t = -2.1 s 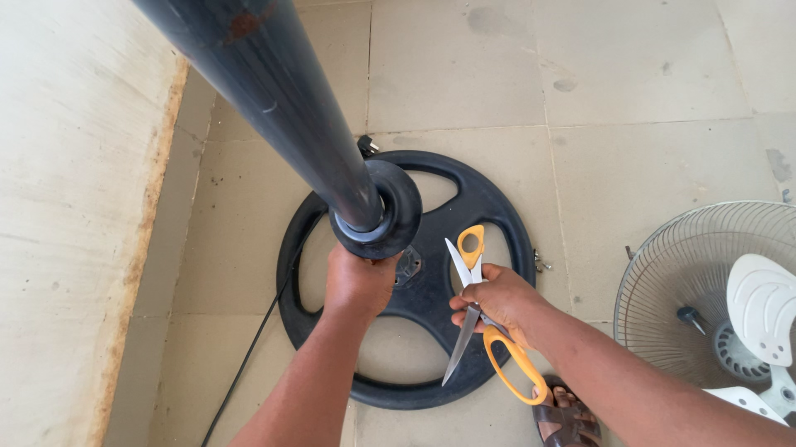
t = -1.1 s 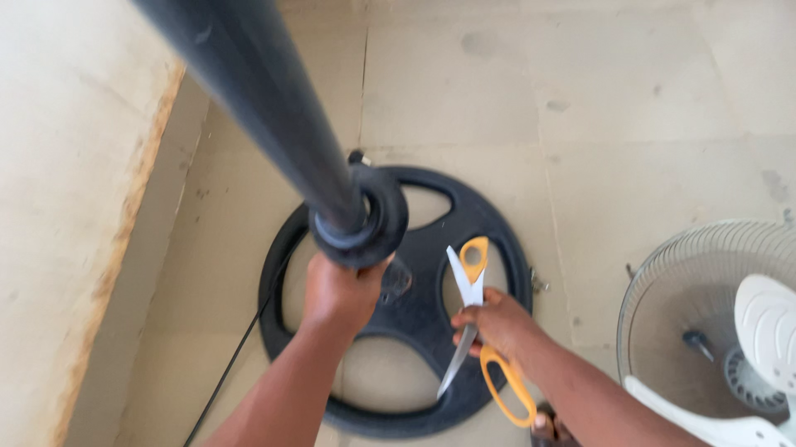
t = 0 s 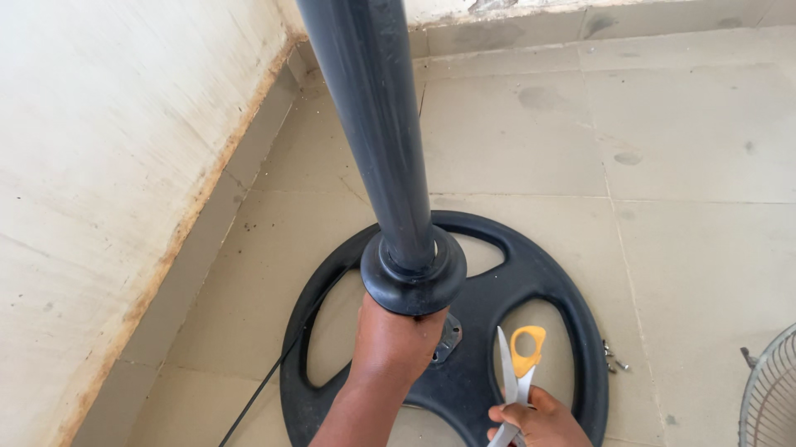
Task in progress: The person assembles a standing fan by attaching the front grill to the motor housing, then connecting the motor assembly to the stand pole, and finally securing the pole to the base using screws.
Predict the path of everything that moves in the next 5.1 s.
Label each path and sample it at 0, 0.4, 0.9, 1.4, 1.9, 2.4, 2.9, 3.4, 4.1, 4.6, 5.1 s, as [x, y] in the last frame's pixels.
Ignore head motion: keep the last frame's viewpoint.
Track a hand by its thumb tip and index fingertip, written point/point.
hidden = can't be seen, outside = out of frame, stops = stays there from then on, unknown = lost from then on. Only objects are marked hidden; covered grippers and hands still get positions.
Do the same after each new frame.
yellow-handled scissors: [515, 410] [519, 400] [534, 426] [548, 430] [539, 423] [543, 420] [531, 440] stops
dark fan stand pole: [383, 137] [394, 143] [382, 158] [376, 166] [379, 169] [369, 171] [373, 177] [374, 173] [385, 176] stops
round black plastic collar: [413, 273] [410, 269] [403, 268] [401, 266] [400, 264] [393, 258] [395, 258] [398, 263] [395, 265] stops
small metal screw: [612, 366] [612, 366] [612, 366] [612, 366] [612, 366] [612, 366] [609, 342] [608, 331] [447, 322] [443, 323] [437, 323]
left hand: [448, 291]/[430, 258] [449, 291]/[420, 253] [447, 288]/[430, 256] [442, 286]/[430, 259] [444, 284]/[431, 255] [438, 276]/[429, 256] [442, 276]/[433, 254] [442, 282]/[434, 266] [435, 285]/[421, 256] [431, 291]/[424, 259] [432, 284]/[420, 254]
right hand: [506, 403]/[508, 395] [511, 391]/[508, 384] [525, 409]/[517, 401] [536, 417]/[535, 405] [538, 420]/[542, 404] [542, 414]/[545, 406] [613, 356]/[612, 331] [606, 334]/[610, 327] [454, 320]/[450, 310] [451, 317]/[446, 311] [447, 320]/[448, 311]

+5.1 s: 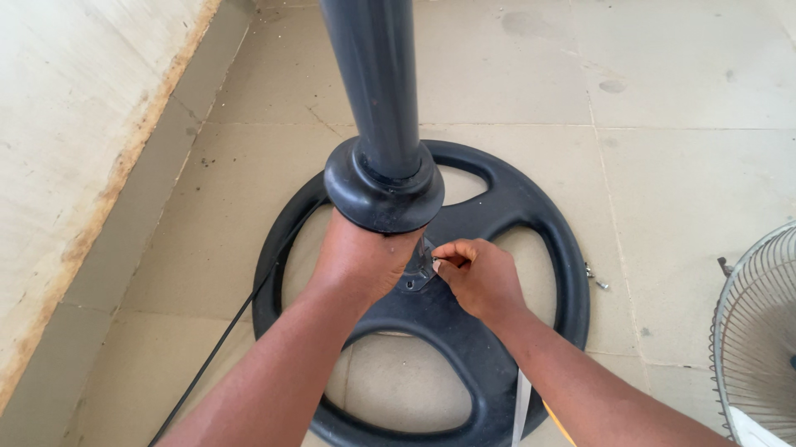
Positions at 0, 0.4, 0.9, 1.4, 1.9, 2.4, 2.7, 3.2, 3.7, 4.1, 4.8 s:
dark fan stand pole: [379, 87] [391, 93] [390, 97] [386, 93] [386, 82] [389, 41] [392, 33] [395, 51] [391, 54] [388, 56] [377, 71]
round black plastic collar: [384, 189] [390, 187] [389, 174] [387, 180] [391, 179] [398, 182] [396, 180] [396, 177] [395, 173] [393, 174] [390, 169]
left hand: [431, 214]/[416, 183] [433, 215]/[420, 177] [439, 202]/[422, 159] [434, 207]/[424, 184] [434, 209]/[423, 177] [436, 213]/[431, 186] [443, 193]/[431, 168] [442, 197]/[430, 172] [444, 194]/[430, 169] [443, 195]/[433, 174] [441, 190]/[432, 158]
right hand: [438, 266]/[438, 257] [439, 265]/[442, 259] [436, 269]/[443, 268] [434, 263]/[450, 266] [441, 264]/[449, 263] [445, 264]/[446, 257] [432, 261]/[448, 272] [436, 262]/[441, 262] [440, 253]/[447, 258] [437, 257]/[441, 257] [603, 289]/[614, 273]

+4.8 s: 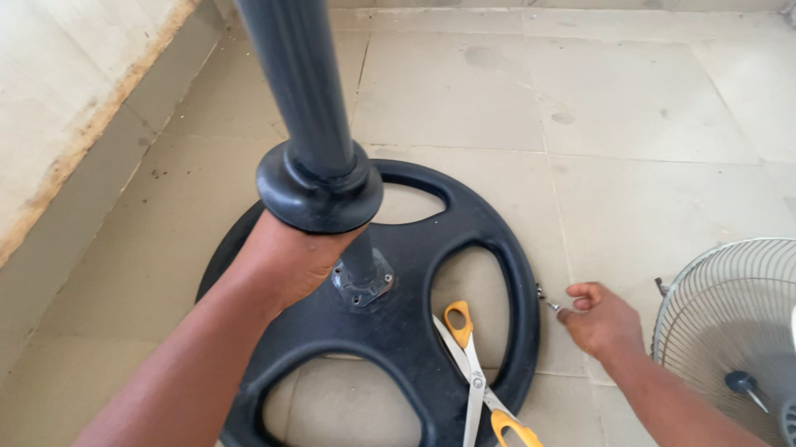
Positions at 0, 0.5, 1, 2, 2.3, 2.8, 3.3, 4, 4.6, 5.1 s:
dark fan stand pole: [302, 87] [301, 89] [302, 130] [311, 126] [306, 121] [305, 124] [302, 122] [300, 111] [294, 107] [296, 99]
round black plastic collar: [320, 189] [319, 187] [311, 194] [315, 186] [313, 189] [313, 191] [310, 188] [310, 186] [306, 187] [306, 179]
small metal screw: [555, 305] [561, 277] [338, 306] [345, 306] [343, 306] [344, 306] [341, 303] [342, 304] [343, 309] [344, 299]
right hand: [559, 314]/[570, 296] [543, 273]/[549, 280] [347, 310]/[352, 308] [360, 303]/[358, 302] [353, 304]/[355, 302] [352, 304]/[355, 304] [350, 305]/[352, 307] [350, 303]/[355, 305] [348, 312]/[352, 298] [335, 308]/[357, 308]

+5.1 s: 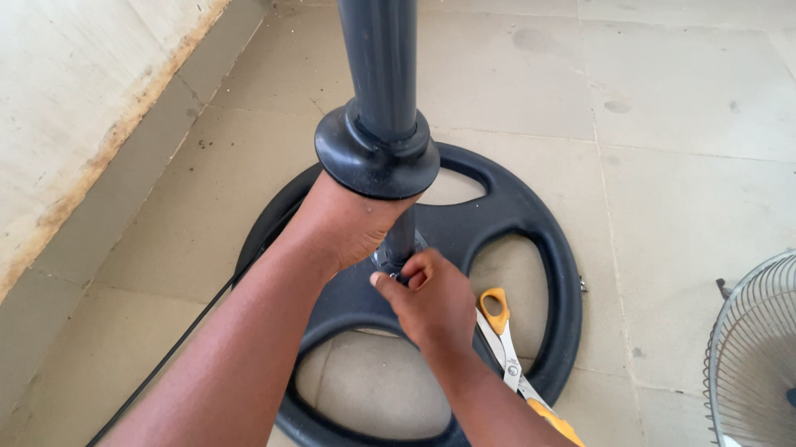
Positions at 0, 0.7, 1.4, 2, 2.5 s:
dark fan stand pole: [382, 70] [384, 74] [378, 52] outside outside
round black plastic collar: [377, 153] [379, 148] [375, 149] [372, 226] [418, 251]
small metal screw: [394, 276] [395, 273] [392, 275] [396, 297] hidden
left hand: [433, 179]/[424, 156] [433, 175]/[427, 152] [434, 173]/[423, 147] [376, 287]/[335, 216] [377, 174]/[324, 101]
right hand: [383, 284]/[403, 287] [396, 280]/[399, 276] [392, 287]/[399, 283] [406, 213]/[439, 154] [372, 78]/outside

